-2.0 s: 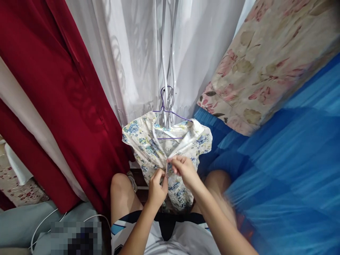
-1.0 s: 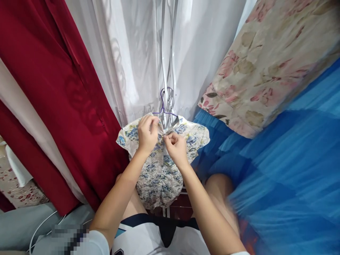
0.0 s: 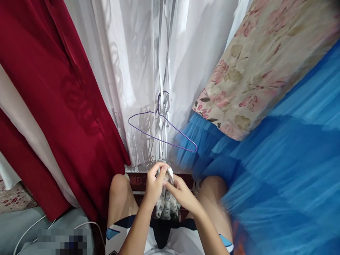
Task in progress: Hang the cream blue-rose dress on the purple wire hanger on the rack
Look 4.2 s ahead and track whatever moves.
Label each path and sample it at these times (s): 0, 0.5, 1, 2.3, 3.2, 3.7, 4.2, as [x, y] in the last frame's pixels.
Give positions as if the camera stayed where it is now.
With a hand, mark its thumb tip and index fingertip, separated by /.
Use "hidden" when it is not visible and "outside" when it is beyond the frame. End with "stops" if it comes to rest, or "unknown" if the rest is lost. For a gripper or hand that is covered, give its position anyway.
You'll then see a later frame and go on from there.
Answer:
cream dress with blue roses: [167, 195] [194, 178] [170, 165] hidden [166, 161] [172, 172] [164, 168]
purple wire hanger: [160, 127] [160, 127] [160, 127] hidden [186, 119] [170, 125] [173, 124]
left hand: [166, 168]/[167, 166] [171, 179]/[174, 182] [131, 149]/[131, 150] unknown
right hand: [165, 183]/[162, 176] [202, 141]/[200, 143] [180, 129]/[178, 127] [167, 183]/[158, 153] [206, 143]/[208, 121] [193, 162]/[196, 143] [167, 174]/[169, 185]

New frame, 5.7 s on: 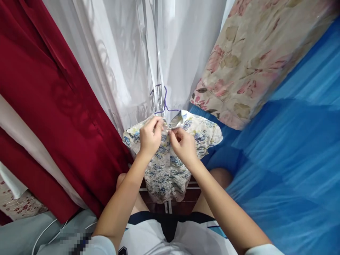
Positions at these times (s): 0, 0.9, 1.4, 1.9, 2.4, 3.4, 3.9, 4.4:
cream dress with blue roses: [169, 157] [188, 173] [186, 201] [178, 171] [193, 184] [166, 166] [181, 157] [170, 163]
left hand: [160, 119]/[162, 121] [174, 158]/[178, 159] [176, 185]/[179, 191] [133, 155]/[133, 165] [172, 193]/[175, 191] [141, 127]/[141, 124] [133, 127]/[133, 127] [123, 138]/[123, 135]
right hand: [170, 135]/[172, 141] [191, 171]/[191, 169] [189, 170]/[185, 174] [193, 138]/[191, 139] [191, 150]/[190, 151] [194, 147]/[199, 124] [208, 122]/[205, 126] [215, 125]/[202, 130]

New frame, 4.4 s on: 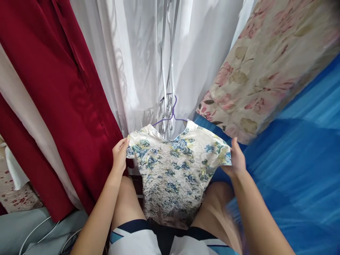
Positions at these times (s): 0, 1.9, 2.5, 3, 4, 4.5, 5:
cream dress with blue roses: [174, 169] [158, 167] [155, 166] [157, 167] [159, 167] [155, 161] [170, 166]
left hand: [130, 139]/[129, 136] [137, 185]/[144, 175] [148, 192]/[139, 177] [139, 185]/[128, 180] [156, 161]/[157, 152] [126, 119]/[129, 121] [147, 151]/[149, 153]
right hand: [222, 136]/[208, 139] [168, 182]/[167, 185] [161, 175]/[162, 179] [165, 184]/[167, 195] [165, 130]/[165, 137] [159, 147]/[163, 153] [168, 164]/[171, 162]

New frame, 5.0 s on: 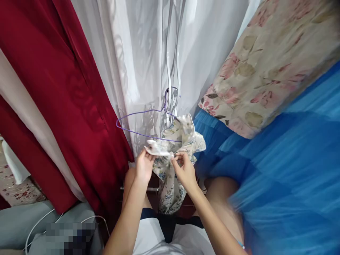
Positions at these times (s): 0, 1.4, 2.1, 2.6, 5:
cream dress with blue roses: [174, 161] [170, 159] [164, 150] [173, 156] [175, 170]
purple wire hanger: [159, 123] [159, 123] [159, 123] [159, 123] [183, 122]
left hand: [151, 147]/[153, 149] [135, 152]/[130, 156] [128, 118]/[130, 120] [137, 116]/[141, 112] unknown
right hand: [172, 159]/[174, 157] [182, 129]/[181, 129] [182, 128]/[177, 129] [201, 124]/[191, 132] [216, 149]/[222, 131]

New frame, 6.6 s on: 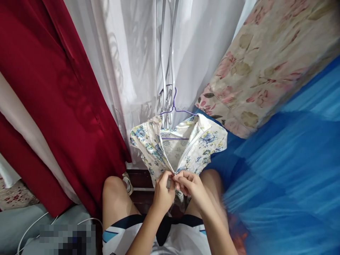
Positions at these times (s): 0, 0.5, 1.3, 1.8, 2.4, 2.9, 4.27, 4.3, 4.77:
cream dress with blue roses: [175, 156] [176, 157] [173, 159] [178, 156] [199, 170] [183, 196] [178, 165] stops
left hand: [174, 182]/[177, 181] [171, 183]/[174, 183] [172, 121]/[173, 124] [130, 142]/[131, 146] [183, 165]/[188, 165] [165, 190]/[161, 194] [147, 125]/[146, 122] [145, 124]/[144, 119] [135, 127]/[135, 123]
right hand: [176, 177]/[178, 185] [177, 153]/[178, 158] [176, 133]/[179, 137] [174, 164]/[174, 169] [183, 178]/[183, 173] [189, 183]/[188, 185] [206, 134]/[209, 134] [209, 134]/[211, 138] unknown

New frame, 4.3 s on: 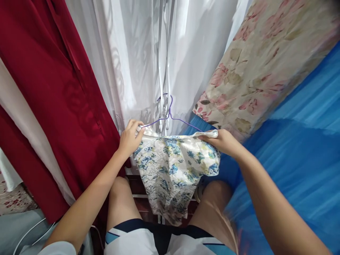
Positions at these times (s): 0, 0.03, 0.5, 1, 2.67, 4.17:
cream dress with blue roses: [174, 169] [174, 169] [175, 167] [166, 162] [155, 164] [157, 168]
left hand: [144, 129]/[144, 127] [143, 129]/[142, 124] [134, 132]/[134, 128] [120, 133]/[121, 129] [134, 173]/[144, 169] [159, 132]/[161, 134]

